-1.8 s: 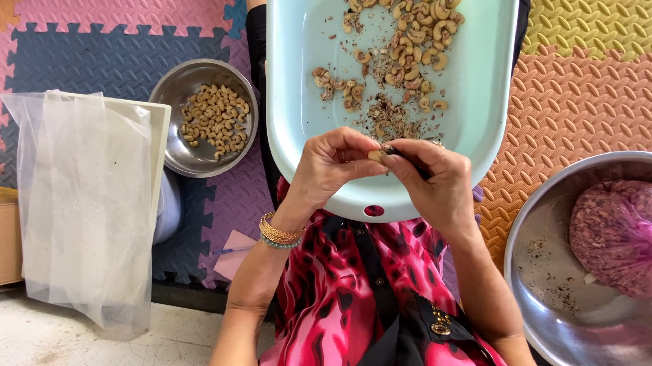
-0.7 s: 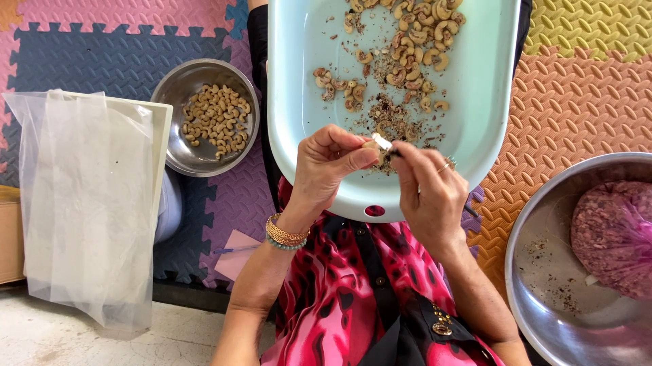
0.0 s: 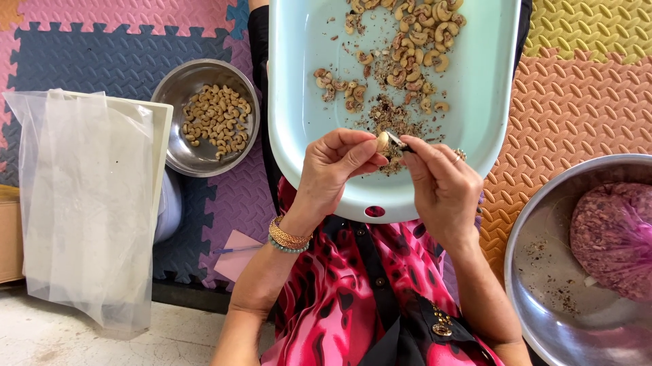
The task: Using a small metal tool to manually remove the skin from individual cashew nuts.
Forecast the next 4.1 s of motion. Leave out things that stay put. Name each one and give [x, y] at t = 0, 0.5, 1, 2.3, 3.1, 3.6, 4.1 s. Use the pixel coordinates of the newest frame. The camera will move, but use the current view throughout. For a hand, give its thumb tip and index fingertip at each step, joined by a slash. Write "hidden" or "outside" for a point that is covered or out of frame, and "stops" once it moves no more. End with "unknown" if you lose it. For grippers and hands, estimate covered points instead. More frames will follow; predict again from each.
small knife with thin black handle: [402, 146] [412, 150] [412, 150] [405, 151] [430, 139] [417, 143] [422, 143]
pale cashew nut: [383, 141] [387, 150] [389, 153] [376, 137] [234, 101] hidden hidden
left hand: [370, 145]/[372, 137] [371, 141]/[379, 139] [377, 148]/[386, 136] [364, 136]/[375, 123] [240, 106]/[230, 97] [375, 54]/[388, 54] [390, 51]/[392, 66]
right hand: [412, 153]/[404, 139] [398, 154]/[400, 146] [403, 148]/[402, 141] [413, 152]/[406, 148] [438, 142]/[433, 136] [422, 147]/[424, 138] [427, 148]/[430, 140]

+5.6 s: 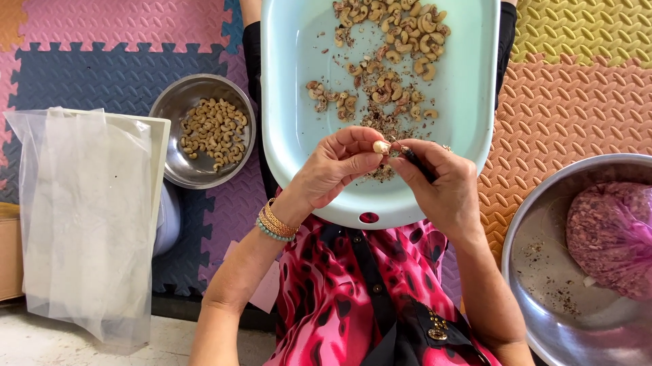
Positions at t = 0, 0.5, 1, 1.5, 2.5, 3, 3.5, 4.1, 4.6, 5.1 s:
small knife with thin black handle: [416, 161] [412, 162] [392, 164] stops
left hand: [375, 153]/[378, 133] [376, 161]/[379, 138] [373, 160]/[372, 132] [374, 161]/[373, 134] [375, 162]/[373, 133] [373, 165]/[371, 134] [377, 169]/[372, 140] [375, 172]/[367, 141] [374, 170]/[364, 140] [370, 162]/[364, 135]
right hand: [395, 160]/[395, 147] [392, 157]/[390, 147] [400, 169]/[390, 161] [399, 166]/[390, 160] [399, 166]/[390, 157] [398, 164]/[392, 157] [399, 169]/[391, 164] [396, 170]/[391, 163] [396, 165]/[392, 157] [395, 166]/[386, 161]

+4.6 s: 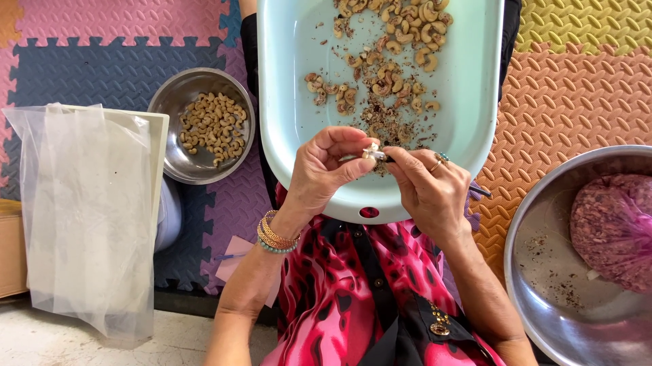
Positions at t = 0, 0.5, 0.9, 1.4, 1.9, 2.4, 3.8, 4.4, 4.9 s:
small knife with thin black handle: [388, 158] [389, 160] [386, 158] [386, 157] [388, 150] [387, 155] [403, 163] [387, 163] [387, 162]
left hand: [372, 165]/[361, 134] [368, 157]/[362, 129] [367, 160]/[361, 133] [364, 157]/[358, 135] [368, 153]/[353, 139] [364, 152]/[350, 141] [376, 172]/[370, 147] [369, 168]/[363, 140] [368, 165]/[355, 132]

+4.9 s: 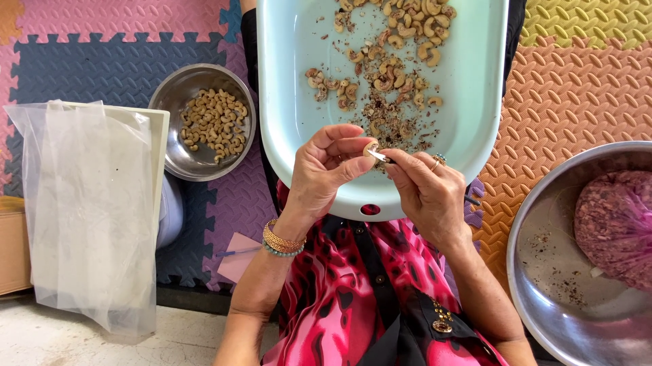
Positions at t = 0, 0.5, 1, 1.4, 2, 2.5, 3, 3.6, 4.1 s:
small knife with thin black handle: [389, 160] [395, 150] [388, 162] [385, 158] [392, 146] [385, 157] [391, 142] [385, 156] [389, 156]
left hand: [371, 163]/[358, 130] [374, 166]/[355, 137] [371, 162]/[350, 135] [368, 161]/[345, 138] [369, 161]/[344, 140] [367, 157]/[344, 141] [379, 172]/[354, 155] [372, 161]/[347, 150] [359, 152]/[362, 131]
right hand: [392, 162]/[385, 154] [403, 154]/[393, 145] [394, 164]/[388, 157] [393, 161]/[386, 154] [400, 151]/[391, 143] [388, 160]/[382, 152] [396, 146]/[392, 137] [390, 160]/[386, 153] [393, 158]/[386, 152]

